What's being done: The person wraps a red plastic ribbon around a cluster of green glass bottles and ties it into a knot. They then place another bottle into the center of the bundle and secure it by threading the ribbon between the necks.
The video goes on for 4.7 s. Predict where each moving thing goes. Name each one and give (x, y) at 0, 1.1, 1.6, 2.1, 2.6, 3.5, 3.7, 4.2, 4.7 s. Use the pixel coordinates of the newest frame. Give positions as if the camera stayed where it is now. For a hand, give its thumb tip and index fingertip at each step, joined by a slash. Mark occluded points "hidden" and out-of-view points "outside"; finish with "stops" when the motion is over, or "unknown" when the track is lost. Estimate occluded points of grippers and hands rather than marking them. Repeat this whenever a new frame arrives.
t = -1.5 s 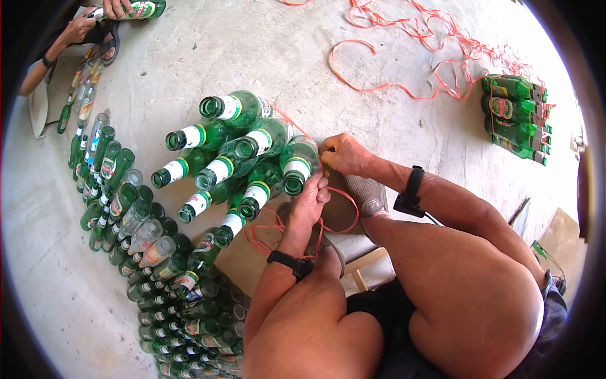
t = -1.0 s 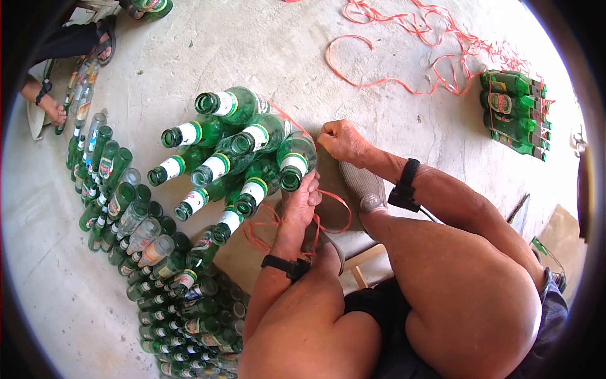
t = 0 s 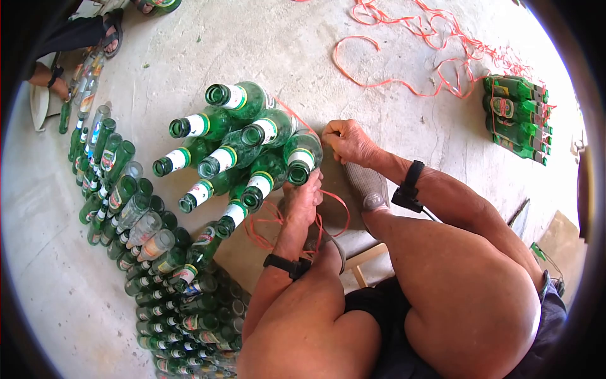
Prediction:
green glass beer bottle: (198, 254) (198, 254) (198, 265) (189, 321) (215, 370) (98, 291) (93, 287) (95, 267) (81, 276)
red plastic ribbon: (324, 192) (294, 232) stops
bundle of green glass bottles: (241, 152) (172, 308) (172, 308) (172, 308) (172, 308) (224, 175) (225, 172) (221, 171) (225, 165)
left hand: (317, 168)/(316, 169) (214, 261)/(190, 271) (208, 260)/(186, 262) (223, 324)/(165, 312) (258, 327)/(172, 305) (224, 178)/(195, 158) (224, 177)/(198, 162) (220, 175)/(201, 174) (219, 178)/(198, 162)
right hand: (324, 137)/(324, 144) (368, 146)/(365, 146) (406, 161)/(400, 160) outside outside (78, 273)/(61, 233) (77, 265)/(51, 235) (77, 238)/(57, 202) (71, 248)/(45, 223)

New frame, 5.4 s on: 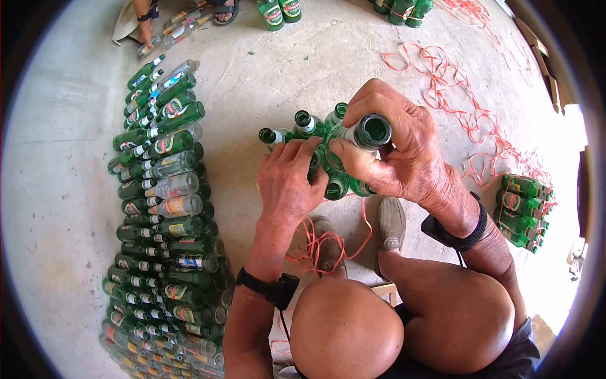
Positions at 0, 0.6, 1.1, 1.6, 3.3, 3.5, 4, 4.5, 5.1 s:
green glass beer bottle: (352, 144) (343, 155) (342, 149) (352, 151) (356, 156) (356, 155) (355, 160) stops
bundle of green glass bottles: (320, 155) (325, 149) (334, 148) (341, 147) (341, 150) (340, 151) (336, 156) stops
left hand: (318, 166)/(316, 142) (354, 176)/(339, 133) (353, 168)/(343, 126) (358, 171)/(354, 124) (362, 170)/(358, 136) (359, 167)/(354, 139) (359, 172)/(353, 145) (352, 171)/(349, 146) (356, 167)/(353, 147)
right hand: (343, 142)/(360, 129) (368, 188)/(376, 121) (386, 143)/(394, 125) (385, 142)/(393, 128) (386, 144)/(392, 134) (385, 145)/(391, 134) (381, 150)/(386, 136) (376, 155)/(377, 140) (376, 152)/(378, 138)

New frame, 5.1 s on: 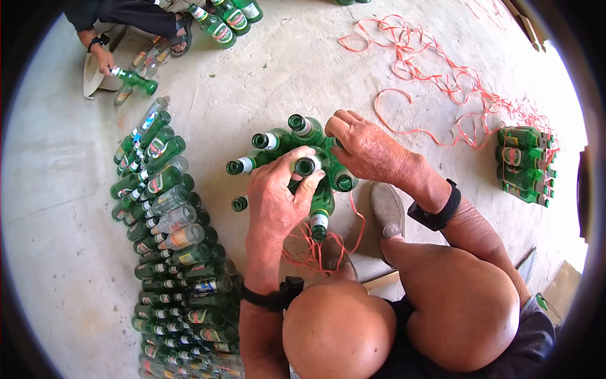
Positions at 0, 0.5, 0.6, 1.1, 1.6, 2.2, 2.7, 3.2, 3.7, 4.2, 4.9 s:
red plastic ribbon: (320, 250) (320, 250) (320, 250) (320, 250) (320, 250) (320, 250) (320, 250) (320, 250) (320, 250) (316, 249) (322, 268)
left hand: (318, 172)/(310, 153) (314, 175)/(310, 155) (313, 175)/(309, 155) (305, 184)/(304, 158) (308, 183)/(299, 158) (303, 182)/(298, 157) (291, 186)/(280, 158) (295, 185)/(289, 164) (291, 195)/(285, 169) (271, 232)/(258, 207) unknown
right hand: (340, 150)/(337, 135) (336, 155)/(323, 132) (331, 166)/(319, 138) (310, 186)/(313, 156) (308, 179)/(315, 159) (308, 173)/(309, 156) (310, 174)/(310, 140) (310, 172)/(308, 151) (370, 168)/(365, 166) (363, 224)/(356, 222) (368, 230)/(369, 231)

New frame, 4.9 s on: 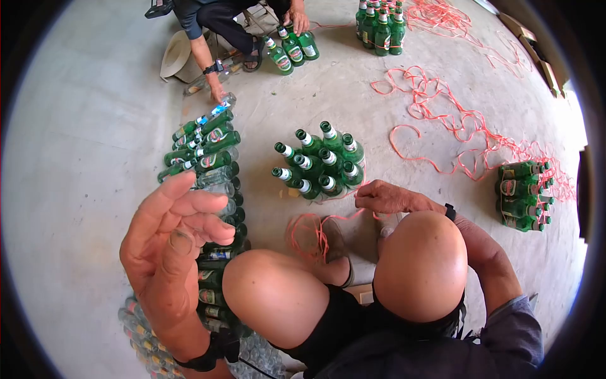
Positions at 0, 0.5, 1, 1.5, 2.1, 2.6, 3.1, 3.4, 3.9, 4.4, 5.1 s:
red plastic ribbon: (322, 226) (316, 233) (300, 225) (296, 217) (292, 218) (290, 218) (292, 217) (294, 216) (299, 217) stops
left hand: (191, 227)/(190, 173) (359, 204)/(344, 184) (360, 185)/(337, 164) (352, 180)/(344, 163) (353, 178)/(342, 163) stops
right hand: (360, 205)/(363, 209) (362, 192)/(365, 195) (363, 199)/(370, 200) (354, 183)/(365, 182) (344, 168)/(349, 166) (345, 157)/(353, 159) (354, 154)/(360, 157) (355, 154)/(363, 158) (362, 158)/(366, 160) (366, 160)/(370, 162) (367, 184)/(368, 182)

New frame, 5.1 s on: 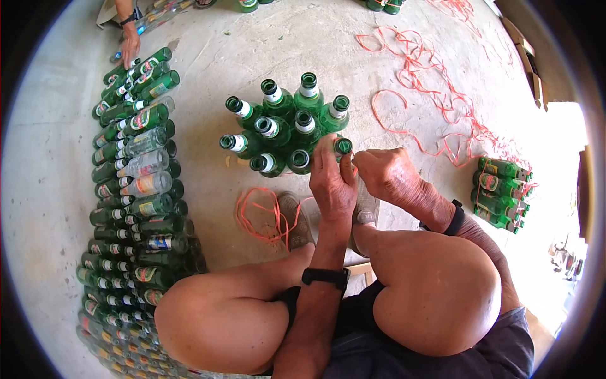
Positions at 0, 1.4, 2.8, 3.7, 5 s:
red plastic ribbon: (270, 215) (259, 217) (267, 215) (272, 219) (267, 234)
left hand: (347, 152)/(333, 136) (342, 157)/(333, 147) (347, 150)/(332, 137) (345, 153)/(331, 139) (349, 170)/(332, 155)
right hand: (363, 167)/(366, 165) (339, 156)/(334, 153) (343, 133)/(356, 136) (359, 153)/(366, 157) (360, 189)/(364, 182)

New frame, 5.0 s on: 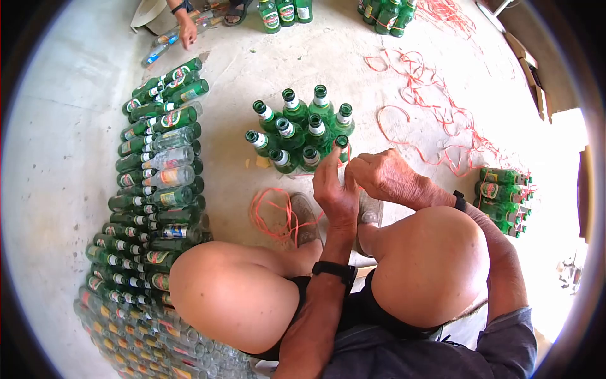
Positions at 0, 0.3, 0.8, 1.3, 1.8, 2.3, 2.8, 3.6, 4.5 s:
red plastic ribbon: (279, 213) (279, 217) (281, 217) (354, 171) (379, 160) (372, 149) (314, 139) (263, 168) (274, 162)
left hand: (351, 162)/(337, 149) (354, 169)/(350, 153) (350, 168)/(348, 156) (338, 158)/(342, 154) (335, 160)/(340, 158) (334, 164)/(340, 163) (325, 169)/(330, 166) (292, 173)/(309, 176) (289, 166)/(304, 172)
right hand: (360, 178)/(363, 172) (358, 179)/(364, 174) (356, 179)/(359, 176) (378, 177)/(382, 175) (458, 155)/(465, 159) (441, 96)/(440, 104) (317, 73)/(317, 76) (235, 115)/(242, 111) (266, 97)/(274, 94)

